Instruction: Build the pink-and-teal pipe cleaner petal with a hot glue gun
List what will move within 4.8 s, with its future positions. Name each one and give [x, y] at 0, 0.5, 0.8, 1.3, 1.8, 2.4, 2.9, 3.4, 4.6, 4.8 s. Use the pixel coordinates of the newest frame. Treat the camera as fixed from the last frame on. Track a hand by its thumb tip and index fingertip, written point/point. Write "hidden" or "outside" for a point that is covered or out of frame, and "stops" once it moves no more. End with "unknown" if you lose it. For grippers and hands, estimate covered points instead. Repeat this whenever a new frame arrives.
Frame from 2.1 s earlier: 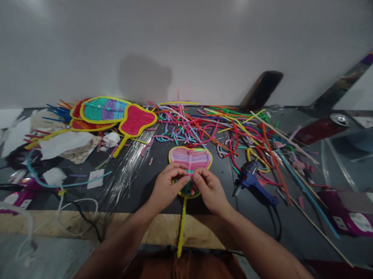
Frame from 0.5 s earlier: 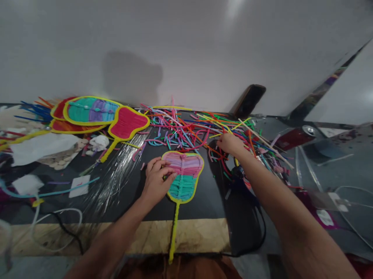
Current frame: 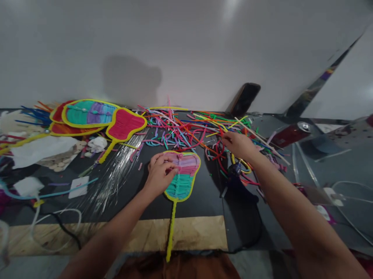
blue hot glue gun: [236, 182] [237, 182] [241, 183] [271, 182] [292, 203] [235, 204] [227, 202] [234, 195] [240, 167] [240, 167]
small pink pipe cleaner piece: hidden hidden [187, 189] [188, 186] [209, 188] [194, 188] [192, 187] [188, 179] [179, 160] [180, 158]
left hand: [176, 169]/[177, 169] [177, 179]/[180, 181] [179, 189]/[186, 197] [180, 188]/[187, 192] [200, 187]/[207, 191] [187, 190]/[192, 198] [188, 190]/[191, 196] [182, 181]/[184, 182] [177, 160]/[176, 160] [178, 160]/[178, 157]
right hand: [224, 141]/[222, 142] [239, 190]/[241, 180] [245, 190]/[242, 176] [262, 183]/[262, 174] [279, 198]/[265, 197] [232, 209]/[222, 199] [227, 208]/[222, 189] [234, 197]/[227, 186] [241, 173]/[230, 180] [240, 173]/[230, 180]

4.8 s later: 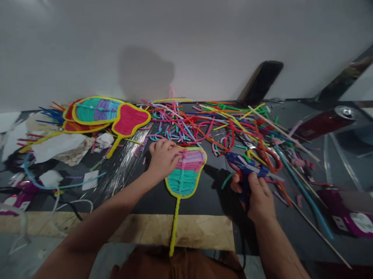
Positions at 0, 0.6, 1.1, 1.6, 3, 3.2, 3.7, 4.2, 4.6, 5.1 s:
blue hot glue gun: [246, 167] [249, 168] [249, 168] [249, 169] [251, 169] [252, 169] [270, 171] [294, 171] [290, 173] [244, 183]
left hand: [180, 155]/[181, 152] [183, 156]/[182, 153] [180, 155]/[185, 155] [182, 159]/[184, 159] [174, 165]/[186, 163] [175, 165]/[186, 164] [189, 151]/[191, 146] [229, 148]/[233, 150] [230, 144]/[231, 146] [235, 132]/[234, 134]
right hand: [250, 171]/[237, 178] [253, 171]/[240, 177] [253, 171]/[240, 177] [252, 171]/[241, 176] [255, 172]/[243, 178] [255, 172]/[243, 177] [273, 173]/[259, 175] [293, 173]/[276, 172] [273, 176]/[272, 167] [258, 175]/[258, 161]

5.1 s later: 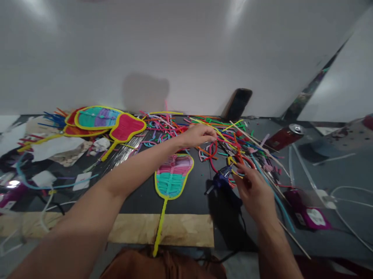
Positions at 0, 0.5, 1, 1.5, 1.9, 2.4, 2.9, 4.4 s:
left hand: [214, 140]/[214, 142] [223, 147]/[219, 151] [217, 137]/[217, 141] [200, 128]/[212, 122] [208, 181]/[209, 184] [195, 199]/[192, 198] [189, 201]/[189, 205] [149, 182]/[152, 183]
right hand: [232, 175]/[232, 164] [221, 150]/[220, 146] [236, 150]/[236, 150] [241, 172]/[239, 171] [209, 184]/[208, 182] [199, 198]/[187, 193] [195, 204]/[188, 194] [238, 177]/[240, 177]

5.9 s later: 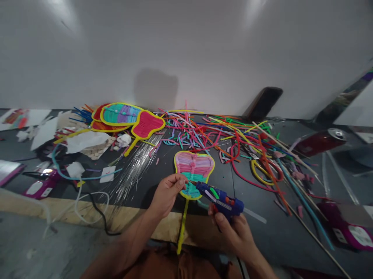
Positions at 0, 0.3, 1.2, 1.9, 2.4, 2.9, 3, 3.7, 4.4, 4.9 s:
blue hot glue gun: [221, 201] [222, 201] [212, 172] [218, 172] [234, 168] [241, 168] [242, 168] [244, 169] [246, 178] [245, 179]
left hand: [185, 181]/[185, 181] [185, 180]/[185, 181] [182, 162]/[181, 163] [188, 163]/[189, 163] [190, 161]/[195, 161] [200, 162]/[200, 166] [200, 161]/[201, 165] [197, 158]/[200, 158] [199, 161]/[200, 165] [197, 162]/[201, 164]
right hand: [216, 212]/[210, 214] [217, 211]/[211, 213] [210, 181]/[211, 184] [214, 178]/[213, 183] [229, 173]/[224, 179] [234, 172]/[228, 175] [235, 172]/[229, 175] [236, 173]/[228, 178] [238, 182]/[236, 183] [236, 182]/[234, 184]

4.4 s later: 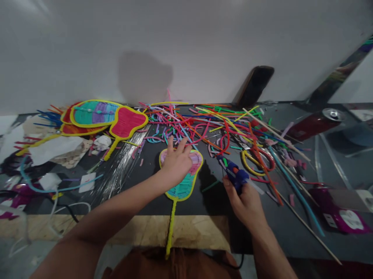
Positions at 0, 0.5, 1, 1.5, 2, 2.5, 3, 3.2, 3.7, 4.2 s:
left hand: [185, 159]/[187, 163] [183, 160]/[188, 162] [187, 158]/[188, 163] [184, 153]/[186, 156] [179, 160]/[181, 161] [177, 160]/[180, 162] [173, 162]/[182, 163] [172, 162]/[181, 163] [170, 164]/[172, 163] [167, 186]/[167, 174]
right hand: [225, 180]/[225, 180] [224, 180]/[223, 180] [224, 181]/[222, 179] [225, 181]/[223, 180] [223, 181]/[222, 181] [224, 182]/[222, 181] [224, 182]/[222, 181] [224, 181]/[223, 181] [225, 181]/[223, 180] [229, 189]/[235, 172]

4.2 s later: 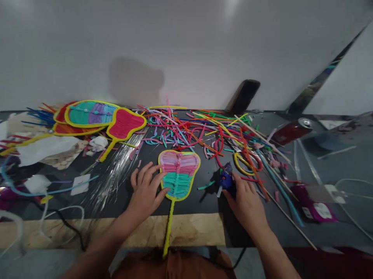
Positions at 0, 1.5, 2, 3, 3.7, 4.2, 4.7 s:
pink-and-teal pipe cleaner petal with yellow stem: [178, 174] [178, 174] [177, 174] [167, 190] [127, 190] [146, 198] [163, 187]
blue hot glue gun: [226, 180] hidden [222, 201] stops
pink pipe cleaner: hidden [154, 119] [189, 93] [195, 121] hidden hidden hidden
left hand: [166, 185]/[166, 174] [142, 207]/[150, 199] [160, 208]/[162, 197] [144, 237]/[146, 234] [83, 258]/[96, 242] [107, 257]/[122, 243] [141, 239]/[148, 230]
right hand: [224, 188]/[230, 172] [156, 128]/[155, 129] [185, 97]/[179, 100] [198, 132]/[196, 123] [187, 140]/[188, 135] [163, 148]/[160, 143] unknown

